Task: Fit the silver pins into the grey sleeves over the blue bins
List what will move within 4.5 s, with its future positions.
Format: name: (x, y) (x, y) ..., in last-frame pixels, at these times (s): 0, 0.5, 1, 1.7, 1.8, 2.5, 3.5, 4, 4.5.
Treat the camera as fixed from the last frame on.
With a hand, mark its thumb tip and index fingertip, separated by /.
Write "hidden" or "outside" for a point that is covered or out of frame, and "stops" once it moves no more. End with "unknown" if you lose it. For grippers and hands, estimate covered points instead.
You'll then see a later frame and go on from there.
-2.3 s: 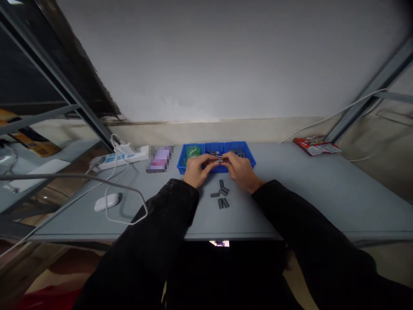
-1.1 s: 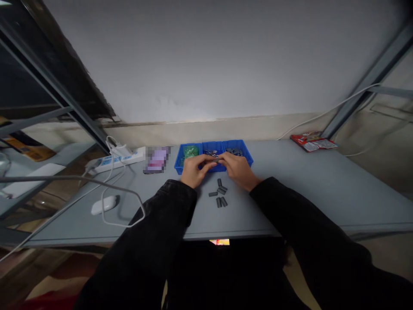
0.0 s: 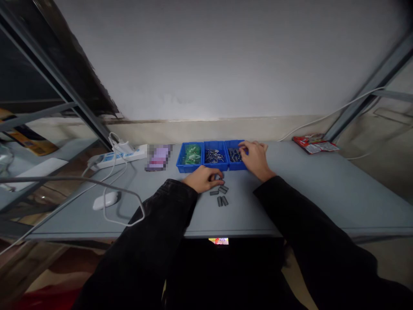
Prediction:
grey sleeve: (221, 181) (221, 181) (222, 183) (218, 162) (218, 162) (219, 163) (217, 159) (223, 156) (220, 160)
left hand: (224, 183)/(223, 180) (222, 184)/(222, 180) (223, 186)/(221, 183) (218, 165)/(217, 164) (217, 164)/(217, 163) (217, 164)/(217, 163) (213, 160)/(213, 160) (219, 158)/(218, 158) (219, 162)/(219, 161)
right hand: (241, 148)/(237, 148) (233, 151)/(230, 153) (230, 152)/(227, 155) (218, 166)/(218, 166) (218, 164)/(217, 165) (221, 162)/(220, 165) (220, 162)/(218, 155) (224, 156)/(220, 156) (222, 162)/(220, 163)

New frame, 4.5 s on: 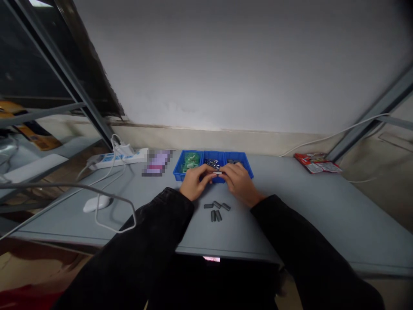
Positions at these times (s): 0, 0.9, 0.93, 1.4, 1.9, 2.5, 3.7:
grey sleeve: (217, 173) (224, 168) (226, 165) hidden hidden hidden hidden
grey sleeve: (208, 206) (208, 206) (208, 206) (208, 206) (210, 197) (219, 175) (220, 172)
left hand: (217, 174)/(216, 173) (216, 174)/(215, 175) (216, 175)/(215, 176) (213, 205)/(210, 198) (213, 202)/(212, 195) (219, 180)/(221, 177) (218, 174)/(219, 170)
right hand: (220, 174)/(218, 175) (226, 166)/(224, 169) (229, 164)/(226, 167) (244, 160)/(239, 156) (235, 164)/(229, 165) (220, 174)/(221, 176) (222, 173)/(219, 173)

